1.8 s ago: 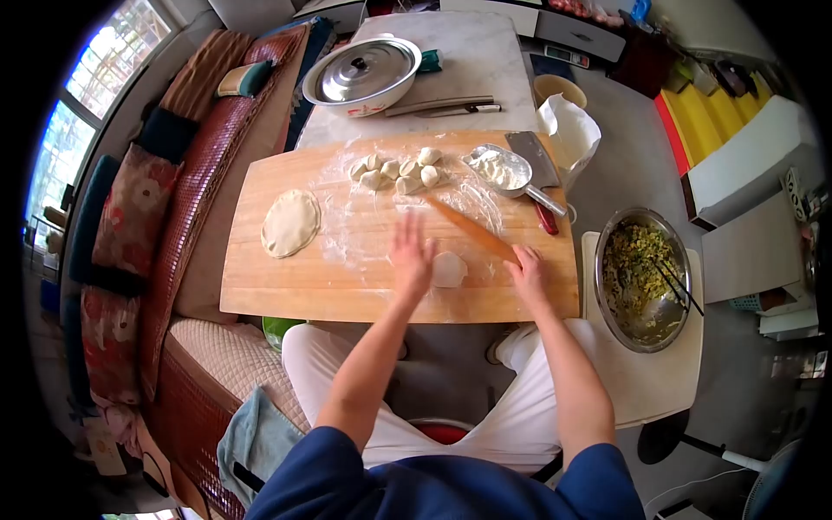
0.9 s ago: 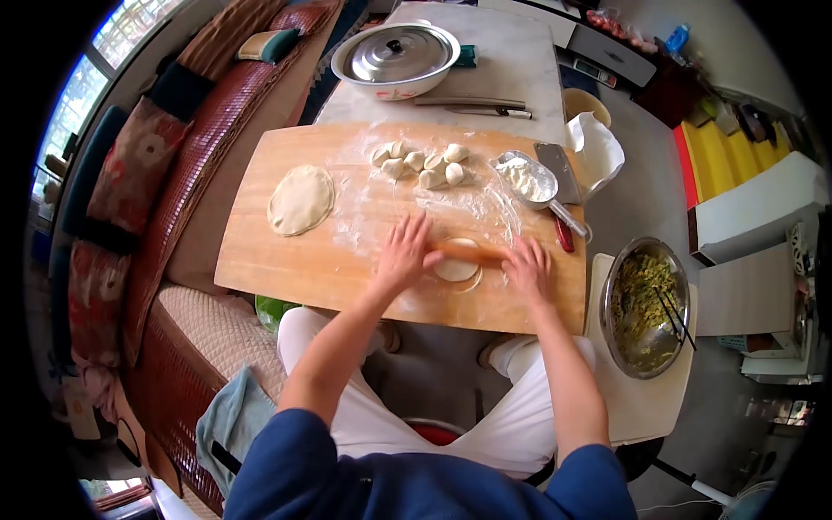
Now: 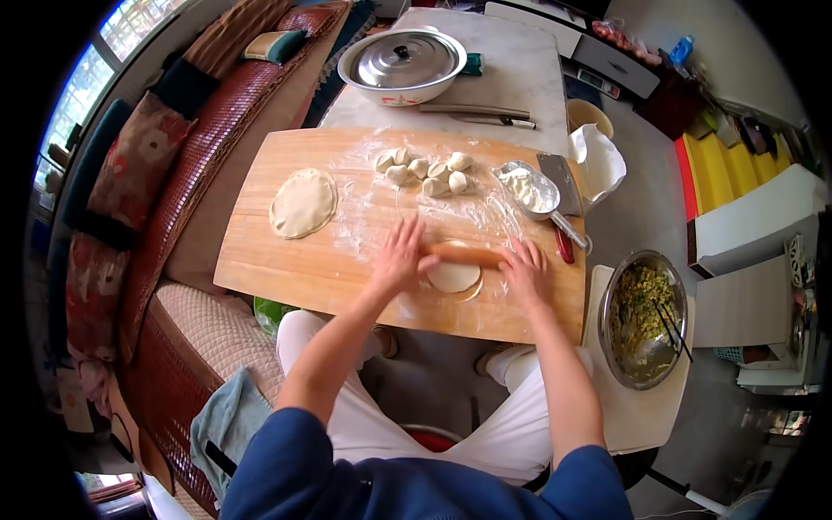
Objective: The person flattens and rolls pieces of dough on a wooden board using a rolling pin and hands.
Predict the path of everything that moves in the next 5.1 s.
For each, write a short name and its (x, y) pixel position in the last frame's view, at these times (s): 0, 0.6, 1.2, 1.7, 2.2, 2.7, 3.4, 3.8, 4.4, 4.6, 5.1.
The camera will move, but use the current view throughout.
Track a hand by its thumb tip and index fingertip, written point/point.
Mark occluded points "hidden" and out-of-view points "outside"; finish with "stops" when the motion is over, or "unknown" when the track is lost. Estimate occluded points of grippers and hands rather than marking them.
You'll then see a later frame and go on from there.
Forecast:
wooden rolling pin: (465, 255) (462, 290) (454, 271) (449, 263) (452, 258) (451, 254) (465, 265) (456, 241) (465, 260) (458, 267) (506, 219)
flat round dough wrapper: (454, 266) (452, 274) (450, 271) (448, 269) (447, 272) (447, 271) (451, 269) (445, 267) (444, 267) (441, 266) (438, 259)
left hand: (436, 260)/(420, 220) (429, 313)/(419, 266) (425, 291)/(409, 247) (419, 276)/(402, 235) (426, 260)/(407, 220) (420, 257)/(401, 220) (435, 276)/(419, 236) (420, 231)/(402, 197) (433, 256)/(418, 220) (427, 270)/(416, 232) (463, 271)/(454, 239)
right hand: (499, 266)/(500, 251) (500, 294)/(501, 277) (493, 276)/(491, 259) (489, 267)/(484, 250) (491, 262)/(488, 247) (491, 258)/(485, 241) (501, 272)/(501, 254) (495, 243)/(492, 226) (504, 270)/(501, 250) (495, 273)/(493, 249) (527, 264)/(538, 251)

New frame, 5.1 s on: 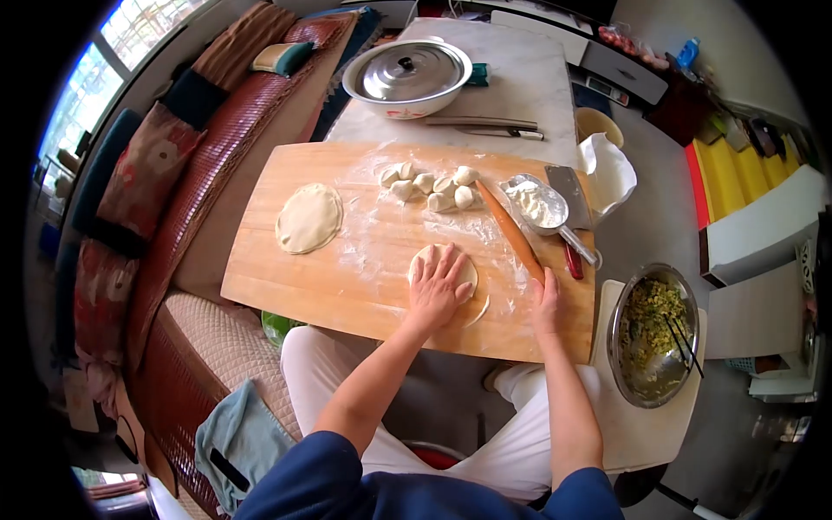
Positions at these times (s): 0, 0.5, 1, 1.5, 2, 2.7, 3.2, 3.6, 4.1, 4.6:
wooden rolling pin: (512, 234) (509, 233) (485, 295) (485, 297) (481, 295) (471, 247) (507, 244) (509, 241) (518, 235) (517, 238)
flat round dough wrapper: (442, 276) (389, 229) (462, 289) (455, 286) (452, 284) (446, 269) (437, 282) (434, 281) (499, 268) (418, 255)
left hand: (468, 288)/(459, 254) (415, 228)/(393, 204) (443, 319)/(440, 278) (453, 330)/(442, 284) (447, 320)/(437, 277) (438, 239)/(421, 205) (448, 307)/(464, 271) (422, 275)/(415, 258) (508, 287)/(512, 280) (427, 266)/(426, 264)
right hand: (533, 280)/(545, 267) (532, 279)/(544, 266) (523, 311)/(525, 293) (523, 299)/(519, 283) (519, 298)/(516, 281) (502, 258)/(506, 232) (531, 285)/(542, 269) (534, 284)/(545, 272) stops

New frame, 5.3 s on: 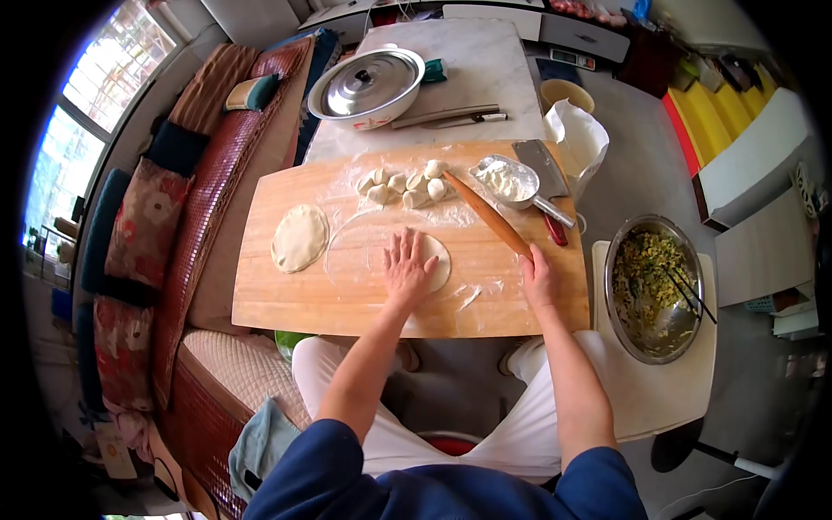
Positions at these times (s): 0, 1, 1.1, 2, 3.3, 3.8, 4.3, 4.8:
wooden rolling pin: (491, 217) (453, 287) (443, 259) (468, 244) (472, 247) (450, 261) (442, 257) (435, 251)
flat round dough wrapper: (419, 264) (422, 274) (419, 270) (396, 284) (424, 274) (422, 276) (419, 270) (413, 268)
left hand: (435, 260)/(416, 232) (421, 315)/(409, 277) (411, 268)/(394, 238) (390, 315)/(361, 285) (448, 284)/(436, 248) (420, 280)/(401, 241) (415, 273)/(394, 238) (405, 265)/(382, 231)
right hand: (522, 258)/(531, 244) (495, 290)/(487, 273) (485, 259)/(477, 243) (501, 273)/(511, 276) (508, 280)/(512, 284) (491, 259)/(489, 245) (484, 253)/(477, 237) (477, 243)/(471, 229)

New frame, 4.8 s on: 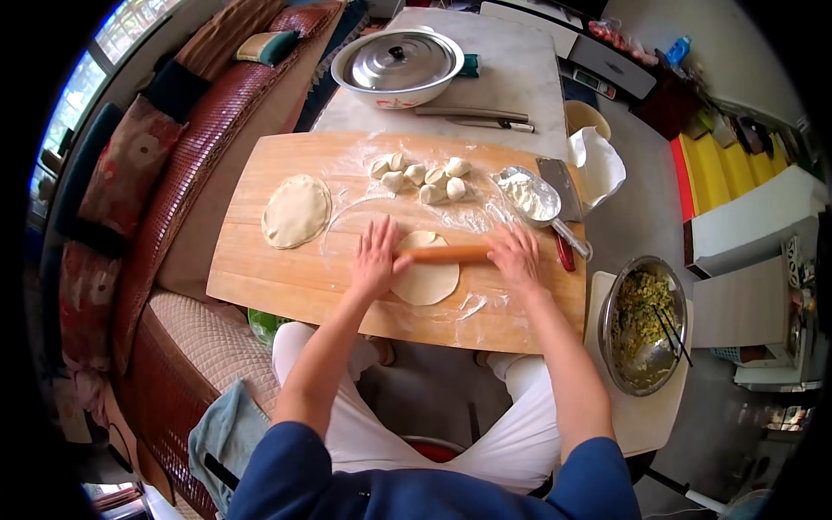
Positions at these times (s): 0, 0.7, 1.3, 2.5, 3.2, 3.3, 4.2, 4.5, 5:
wooden rolling pin: (447, 253) (504, 241) (497, 253) (505, 247) stops
flat round dough wrapper: (422, 268) (427, 273) (429, 276) (431, 276) (477, 294) (476, 291) (400, 265) (417, 259) (454, 266)
left hand: (412, 263)/(394, 222) (456, 279)/(443, 241) (462, 313)/(462, 268) (414, 268)/(401, 254) (492, 293)/(493, 269) (507, 302)/(510, 272) (382, 265)/(369, 251) (424, 243)/(419, 234) (476, 273)/(476, 243)
right hand: (491, 254)/(488, 238) (535, 285)/(540, 275) stops

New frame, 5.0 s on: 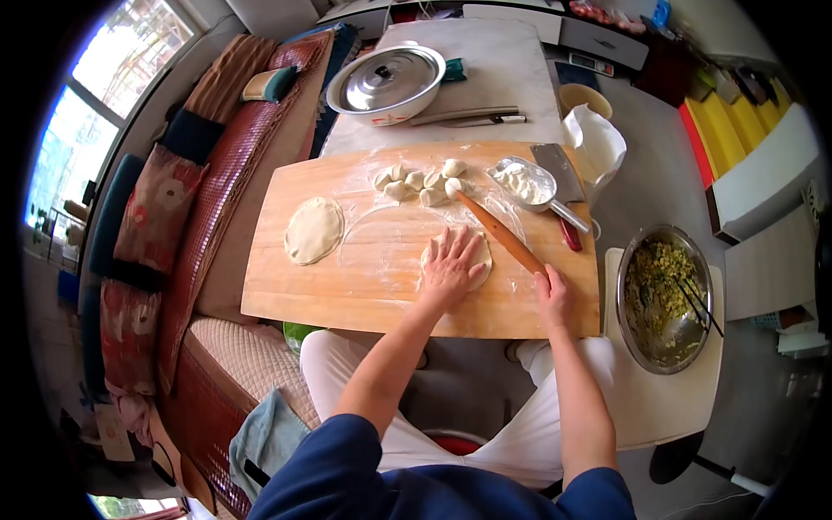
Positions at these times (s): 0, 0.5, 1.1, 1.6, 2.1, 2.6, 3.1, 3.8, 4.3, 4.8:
wooden rolling pin: (503, 235) (503, 235) (476, 287) (471, 285) (462, 278) (489, 216) (454, 289) (478, 259) (482, 289) (485, 295)
flat round dough wrapper: (456, 260) (370, 250) (441, 280) (440, 278) (436, 276) (432, 266) (413, 279) (413, 277) (446, 282) (443, 277)
left hand: (480, 264)/(476, 235) (393, 241)/(372, 224) (433, 311)/(421, 272) (441, 330)/(430, 285) (432, 307)/(418, 267) (457, 262)/(433, 236) (412, 309)/(400, 272) (407, 271)/(384, 247) (441, 321)/(437, 275) (453, 352)/(443, 303)
right hand: (538, 273)/(546, 265) (537, 273)/(546, 266) (517, 291)/(518, 278) (512, 277)/(507, 260) (504, 276)/(501, 257) (518, 255)/(525, 235) (501, 295)/(494, 277) (514, 282)/(521, 263) (523, 295)/(523, 279) (526, 290)/(522, 272)

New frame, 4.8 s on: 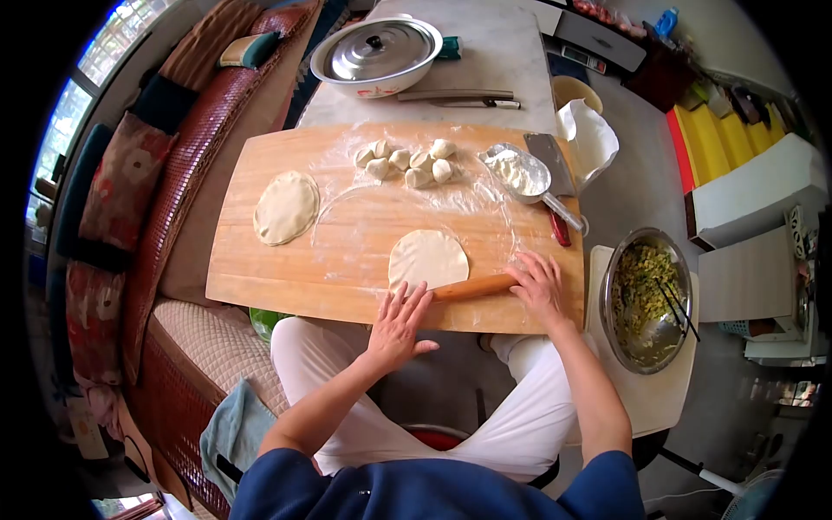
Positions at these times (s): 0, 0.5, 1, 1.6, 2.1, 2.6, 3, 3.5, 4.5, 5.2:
wooden rolling pin: (472, 287) (465, 296) (459, 294) (501, 211) (455, 268) (460, 271) (489, 219) (467, 260) (486, 264) (467, 287)
flat round dough wrapper: (428, 265) (427, 265) (429, 266) (433, 260) (414, 268) (413, 263) (414, 254) (429, 265) stops
left hand: (437, 346)/(428, 294) (430, 354)/(419, 296) (420, 331)/(408, 281) (466, 273)/(453, 232) (422, 298)/(409, 254) (428, 309)/(410, 259) (450, 261)/(427, 224) (439, 282)/(424, 237) (420, 288)/(410, 243) (427, 320)/(421, 278)
right hand: (513, 284)/(510, 265) (508, 295)/(500, 274) (503, 293)/(493, 274) (527, 252)/(536, 237) (496, 270)/(494, 251) (501, 276)/(498, 254) (521, 254)/(528, 240) (507, 262)/(507, 244) (531, 288)/(532, 269) (510, 298)/(504, 277)

